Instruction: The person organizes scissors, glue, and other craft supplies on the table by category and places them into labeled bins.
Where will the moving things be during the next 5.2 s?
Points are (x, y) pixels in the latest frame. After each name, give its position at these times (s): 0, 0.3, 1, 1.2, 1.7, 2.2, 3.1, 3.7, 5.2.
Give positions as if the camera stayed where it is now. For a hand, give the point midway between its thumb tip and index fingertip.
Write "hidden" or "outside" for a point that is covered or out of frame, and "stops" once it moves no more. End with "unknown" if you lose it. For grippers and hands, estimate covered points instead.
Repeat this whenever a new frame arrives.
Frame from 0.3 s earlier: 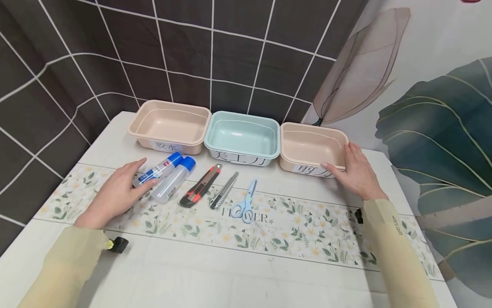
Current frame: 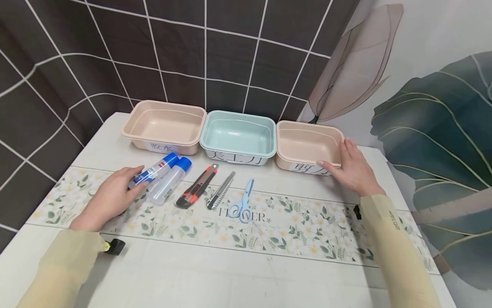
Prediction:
glue bottle with blue label and blue cap: (155, 170) (155, 170) (155, 169) (153, 170) (145, 159) (147, 139) (164, 123) (168, 127) (169, 130)
left hand: (146, 175) (148, 177) (147, 177) (144, 175) (134, 166) (134, 146) (158, 121) (160, 124) (163, 141)

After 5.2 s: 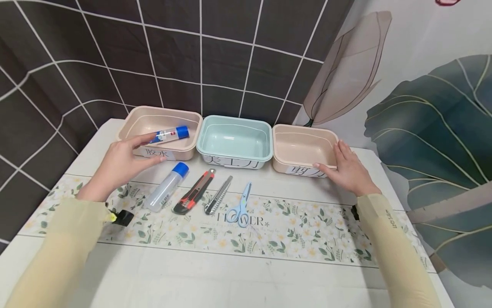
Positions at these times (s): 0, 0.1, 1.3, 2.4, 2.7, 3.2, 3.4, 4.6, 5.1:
clear glue bottle with blue cap: (167, 187) (167, 187) (167, 185) (167, 183) (167, 183) (159, 170) (153, 164) (154, 122) (155, 126)
left hand: (160, 147) (161, 151) (168, 188) (166, 188) (166, 188) (157, 174) (151, 168) (150, 122) (151, 123)

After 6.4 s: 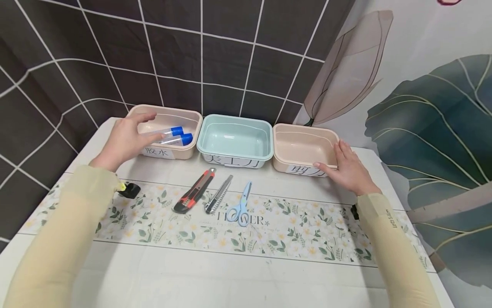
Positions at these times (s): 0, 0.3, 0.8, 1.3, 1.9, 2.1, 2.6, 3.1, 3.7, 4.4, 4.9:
light blue scissors: (241, 206) (241, 206) (241, 206) (241, 206) (241, 206) (241, 206) (242, 205) (244, 211) (244, 212) (243, 212) (231, 175)
left hand: (160, 124) (169, 135) (189, 156) (212, 180) (240, 208) (245, 214) (249, 212) (242, 218) (238, 220) (237, 220) (226, 181)

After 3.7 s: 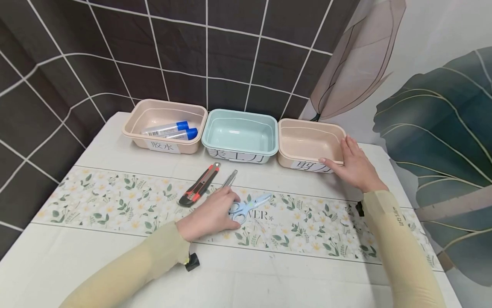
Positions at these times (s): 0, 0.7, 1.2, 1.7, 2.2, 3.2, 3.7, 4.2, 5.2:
light blue scissors: (248, 208) (247, 208) (235, 170) (235, 135) (239, 128) (232, 141) stops
left hand: (242, 215) (241, 216) (230, 177) (230, 142) (236, 132) (236, 122) (235, 121) (234, 139) (218, 171)

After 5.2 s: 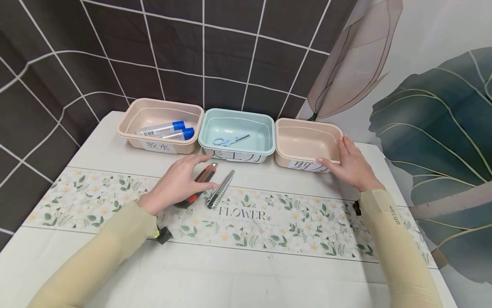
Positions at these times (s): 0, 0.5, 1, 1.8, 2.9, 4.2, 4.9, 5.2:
black and red utility knife: (198, 185) (198, 185) (198, 183) (198, 183) (200, 181) (214, 171) (240, 158) (246, 156)
left hand: (215, 171) (205, 178) (200, 185) (197, 192) (195, 189) (208, 176) (234, 163) (239, 162)

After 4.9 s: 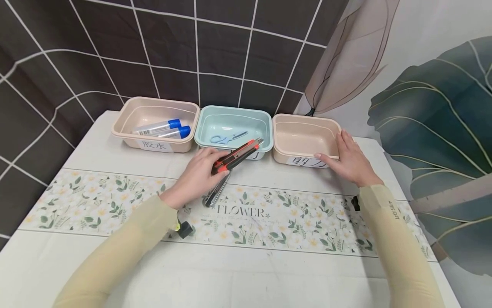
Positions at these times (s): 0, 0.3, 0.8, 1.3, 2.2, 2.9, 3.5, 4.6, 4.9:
black and red utility knife: (237, 156) (243, 154) (244, 152) (256, 144) (290, 129) (306, 128) (301, 143) stops
left hand: (230, 162) (236, 160) (238, 159) (249, 151) (284, 134) (301, 133) (301, 134) (282, 118) (276, 122)

